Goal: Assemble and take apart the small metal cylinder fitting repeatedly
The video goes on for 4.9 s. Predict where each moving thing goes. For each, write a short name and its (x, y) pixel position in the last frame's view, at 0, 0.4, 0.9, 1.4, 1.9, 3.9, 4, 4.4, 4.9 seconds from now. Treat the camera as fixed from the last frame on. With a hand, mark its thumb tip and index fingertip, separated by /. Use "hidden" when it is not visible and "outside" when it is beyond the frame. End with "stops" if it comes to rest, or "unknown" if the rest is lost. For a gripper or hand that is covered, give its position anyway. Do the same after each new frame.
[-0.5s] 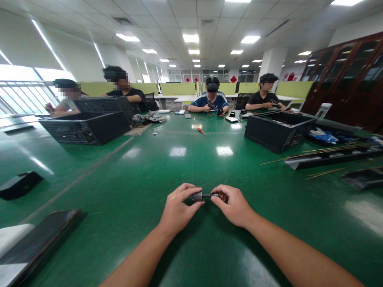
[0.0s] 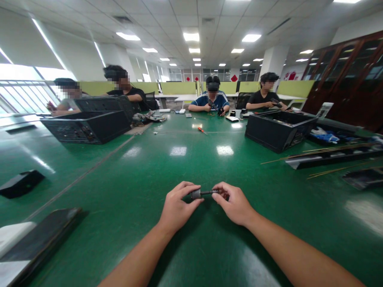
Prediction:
metal cylinder with shaft: (199, 194) (199, 192) (164, 185) (135, 208) (61, 267) hidden (101, 219) (205, 189) (205, 199)
small metal ring: (213, 192) (215, 191) (215, 190) (208, 197) (207, 212) hidden hidden hidden (210, 200)
left hand: (201, 199)/(201, 188) (201, 198)/(200, 188) (170, 189)/(169, 184) unknown
right hand: (214, 195)/(212, 194) (215, 191)/(214, 195) (216, 188)/(220, 199) (210, 198)/(210, 200) (209, 216)/(202, 223) (205, 229)/(195, 223) (205, 227)/(195, 218) (216, 201)/(214, 181) (213, 206)/(208, 196)

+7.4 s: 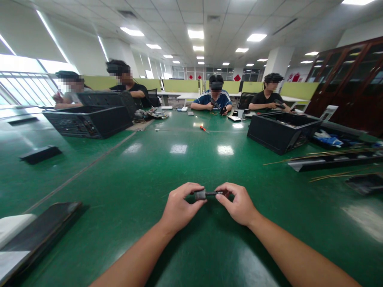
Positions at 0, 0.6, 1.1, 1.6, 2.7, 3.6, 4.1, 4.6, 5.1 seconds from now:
metal cylinder with shaft: (203, 195) (202, 193) (201, 193) (183, 180) (60, 264) (60, 264) (60, 264) (61, 260) (202, 192)
small metal ring: (215, 194) (217, 192) (220, 190) (221, 190) (207, 209) hidden hidden hidden hidden
left hand: (204, 200)/(204, 191) (203, 199)/(202, 190) (202, 198)/(201, 189) (189, 182)/(185, 175) (139, 234)/(138, 215) unknown
right hand: (218, 196)/(215, 196) (219, 194)/(216, 193) (221, 187)/(222, 201) (222, 183)/(226, 202) (208, 210)/(204, 213) (209, 208)/(203, 213) (209, 213)/(202, 213) (209, 214)/(202, 213) (217, 202)/(214, 183)

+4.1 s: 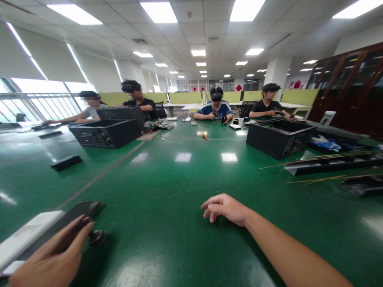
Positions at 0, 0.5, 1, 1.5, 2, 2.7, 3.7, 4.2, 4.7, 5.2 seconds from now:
metal cylinder with shaft: (96, 237) (96, 234) (198, 187) (200, 195) (199, 196) (199, 196) (198, 193) (182, 182) (111, 220) (103, 231)
small metal ring: hidden hidden hidden (207, 200) (208, 200) (210, 199) (214, 195) (215, 192) (209, 197) (203, 206)
right hand: (207, 209)/(201, 211) (206, 210)/(201, 211) (215, 202)/(213, 185) (212, 206)/(208, 196) (210, 204)/(208, 202) (211, 201)/(210, 203) (215, 197)/(215, 197) (215, 194)/(215, 198) (209, 200)/(209, 199) (203, 208)/(203, 213)

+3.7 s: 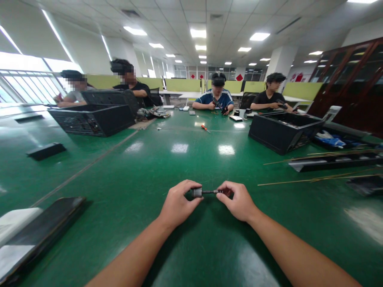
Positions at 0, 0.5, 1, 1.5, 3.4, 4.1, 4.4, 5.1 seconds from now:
metal cylinder with shaft: (200, 192) (181, 179) (96, 219) (77, 246) hidden (203, 192) (202, 196) (203, 197)
small metal ring: (217, 192) (217, 189) (211, 194) (206, 206) hidden hidden (208, 198) (210, 197)
left hand: (200, 198)/(202, 189) (187, 182)/(182, 172) (107, 221)/(99, 209) (168, 218)/(167, 203) unknown
right hand: (218, 194)/(217, 194) (217, 191)/(217, 195) (211, 197)/(210, 196) (206, 210)/(205, 214) (210, 216)/(204, 213) (209, 207)/(210, 186) (211, 207)/(209, 196) (213, 201)/(210, 200)

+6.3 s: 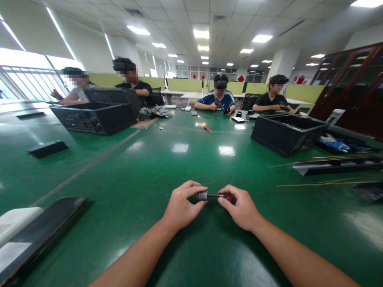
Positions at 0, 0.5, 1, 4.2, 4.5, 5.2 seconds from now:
metal cylinder with shaft: (205, 195) (202, 191) (198, 188) hidden hidden (208, 197)
left hand: (204, 199)/(209, 191) (199, 194)/(205, 188) (200, 192)/(199, 184) unknown
right hand: (221, 199)/(218, 198) (220, 198)/(218, 198) (221, 196)/(218, 196) (227, 178)/(217, 184) (227, 179)/(217, 185) (216, 207)/(214, 188)

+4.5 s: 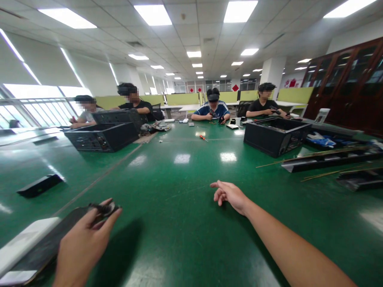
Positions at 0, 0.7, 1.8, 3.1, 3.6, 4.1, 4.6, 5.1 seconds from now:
small metal ring: hidden (205, 198) (208, 201) (210, 197) (211, 197) (211, 196) stops
right hand: (217, 181)/(210, 188) (209, 207)/(206, 191) (210, 204)/(208, 203) (212, 199)/(210, 199) (213, 199)/(211, 198) (214, 198)/(212, 197) stops

